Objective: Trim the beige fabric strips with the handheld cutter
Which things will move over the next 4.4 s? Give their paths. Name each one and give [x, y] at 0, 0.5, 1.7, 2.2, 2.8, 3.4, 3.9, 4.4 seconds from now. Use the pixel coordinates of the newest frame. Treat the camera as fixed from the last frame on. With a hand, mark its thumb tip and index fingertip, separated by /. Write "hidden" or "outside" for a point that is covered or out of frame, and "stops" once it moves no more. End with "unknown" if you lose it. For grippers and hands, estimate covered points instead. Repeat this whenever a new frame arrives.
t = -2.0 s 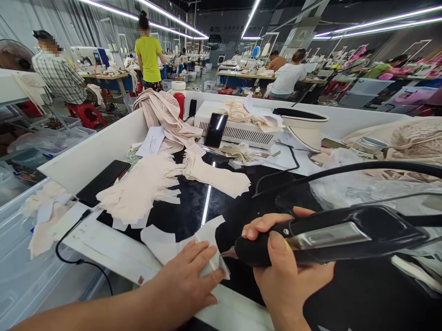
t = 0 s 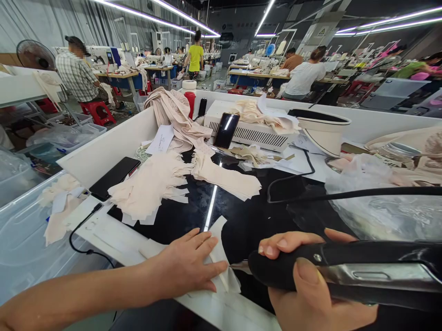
black handheld cutter: [356, 272] [343, 250] [340, 243] [331, 228] [320, 215] [406, 284] [390, 241] [378, 208]
curved beige fabric piece: [218, 256] [217, 257] [206, 267] [210, 264] [204, 269] [202, 273] [207, 215] [219, 198]
left hand: [217, 290]/[223, 262] [216, 290]/[226, 262] [210, 247]/[214, 242] [211, 250]/[216, 243] [210, 249]/[217, 244] [216, 246]/[222, 248] [224, 254]/[222, 249] [214, 179]/[212, 178]
right hand: [294, 241]/[327, 231] [274, 225]/[308, 218] [273, 224]/[301, 216] [266, 210]/[297, 204] [258, 200]/[289, 195] [321, 250]/[358, 243] unknown

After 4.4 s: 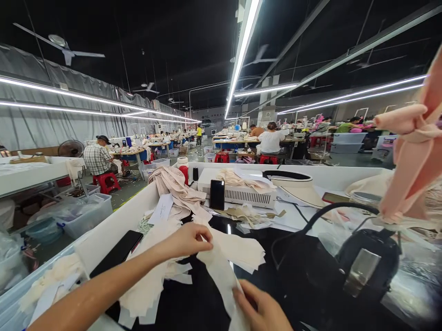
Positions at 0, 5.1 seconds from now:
curved beige fabric piece: [222, 274] [223, 292]
left hand: [212, 249]/[210, 247] [180, 284]/[181, 292]
right hand: [232, 275]/[228, 286] [237, 289]/[235, 287]

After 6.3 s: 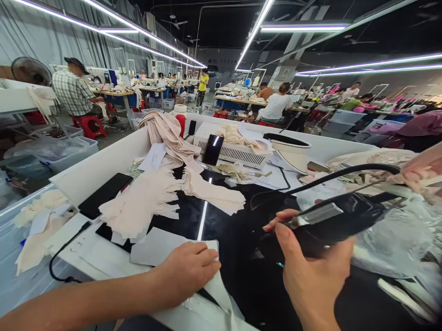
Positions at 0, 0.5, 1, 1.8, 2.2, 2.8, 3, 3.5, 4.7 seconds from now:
black handheld cutter: [323, 222] [287, 211] [283, 209] [284, 214] [283, 214] [284, 211] [279, 212] [278, 212] [269, 211]
left hand: [208, 266]/[215, 266] [216, 273]/[214, 276] [216, 275]/[217, 271] [213, 269]/[215, 267] [215, 269]/[219, 260] stops
right hand: [273, 216]/[302, 215] [258, 205]/[282, 199] [257, 207]/[272, 197] [249, 211]/[264, 201] [247, 212]/[259, 205] [249, 210]/[264, 200] [246, 209]/[261, 201] [246, 209]/[262, 200] [237, 209]/[249, 207]

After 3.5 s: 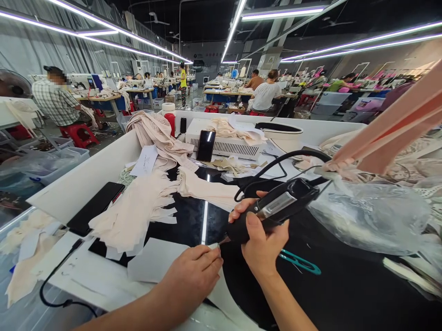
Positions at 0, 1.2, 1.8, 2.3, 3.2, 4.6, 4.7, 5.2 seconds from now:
black handheld cutter: [275, 208] [264, 208] [324, 238] [318, 245] [309, 251] [324, 266] stops
curved beige fabric piece: [174, 257] [173, 257] [166, 247] [171, 248] [166, 249] stops
left hand: [222, 268]/[223, 259] [219, 269]/[224, 259] [205, 265]/[212, 257] [222, 284]/[226, 281] [220, 288]/[223, 283] [215, 286]/[223, 288] [216, 286]/[224, 287] [217, 287]/[225, 283]
right hand: [243, 206]/[258, 195] [233, 207]/[246, 204] [276, 233]/[291, 217] [273, 241]/[287, 223] [269, 251]/[280, 229] [276, 265]/[285, 237] [276, 264]/[284, 237] [273, 258]/[287, 235]

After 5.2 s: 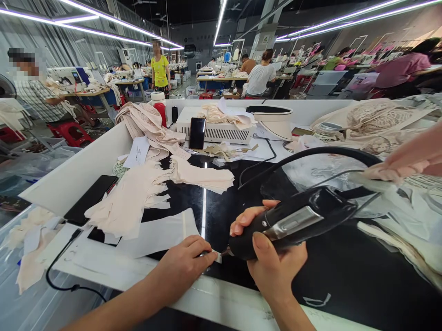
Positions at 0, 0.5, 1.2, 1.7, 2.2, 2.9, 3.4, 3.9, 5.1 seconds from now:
black handheld cutter: [294, 223] [293, 221] [295, 225] [302, 228] [286, 208] [288, 210] [291, 215] [287, 219] [269, 177]
curved beige fabric piece: [162, 234] [162, 233] [163, 234] [167, 232] [169, 233] [171, 232] [169, 232] [169, 232] [193, 236]
left hand: [210, 259]/[218, 256] [209, 258]/[220, 254] [208, 257]/[219, 252] [199, 252]/[207, 252] [201, 253]/[208, 252] [201, 252]/[209, 252] [200, 252]/[208, 253] [199, 252]/[208, 254] [185, 241]/[186, 250]
right hand: [251, 224]/[265, 205] [250, 220]/[265, 203] [252, 223]/[267, 207] [256, 229]/[269, 209] [243, 209]/[259, 194] [242, 210]/[258, 195] [245, 213]/[260, 199] [241, 220]/[256, 204] [229, 186]/[251, 182]

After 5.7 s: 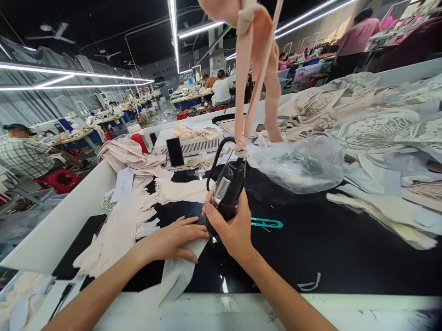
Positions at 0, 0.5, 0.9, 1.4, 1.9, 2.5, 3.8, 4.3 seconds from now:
black handheld cutter: [227, 190] [220, 196] [220, 200] [216, 205] [226, 204] [230, 211] [209, 186] [209, 189]
curved beige fabric piece: [178, 271] [178, 272] [180, 272] [180, 272] [189, 263] [191, 263] [191, 269] [191, 268]
left hand: [194, 264]/[211, 238] [196, 266]/[209, 240] [197, 264]/[210, 237] [198, 268]/[211, 239] [190, 259]/[192, 252] [187, 243]/[197, 239] [190, 247]/[198, 245] [188, 246]/[197, 245]
right hand: [203, 202]/[216, 195] [199, 205]/[210, 199] [196, 211]/[207, 206] [193, 218]/[201, 207] [199, 213]/[211, 201] [204, 220]/[215, 203] [189, 193]/[201, 186] [190, 196]/[199, 188]

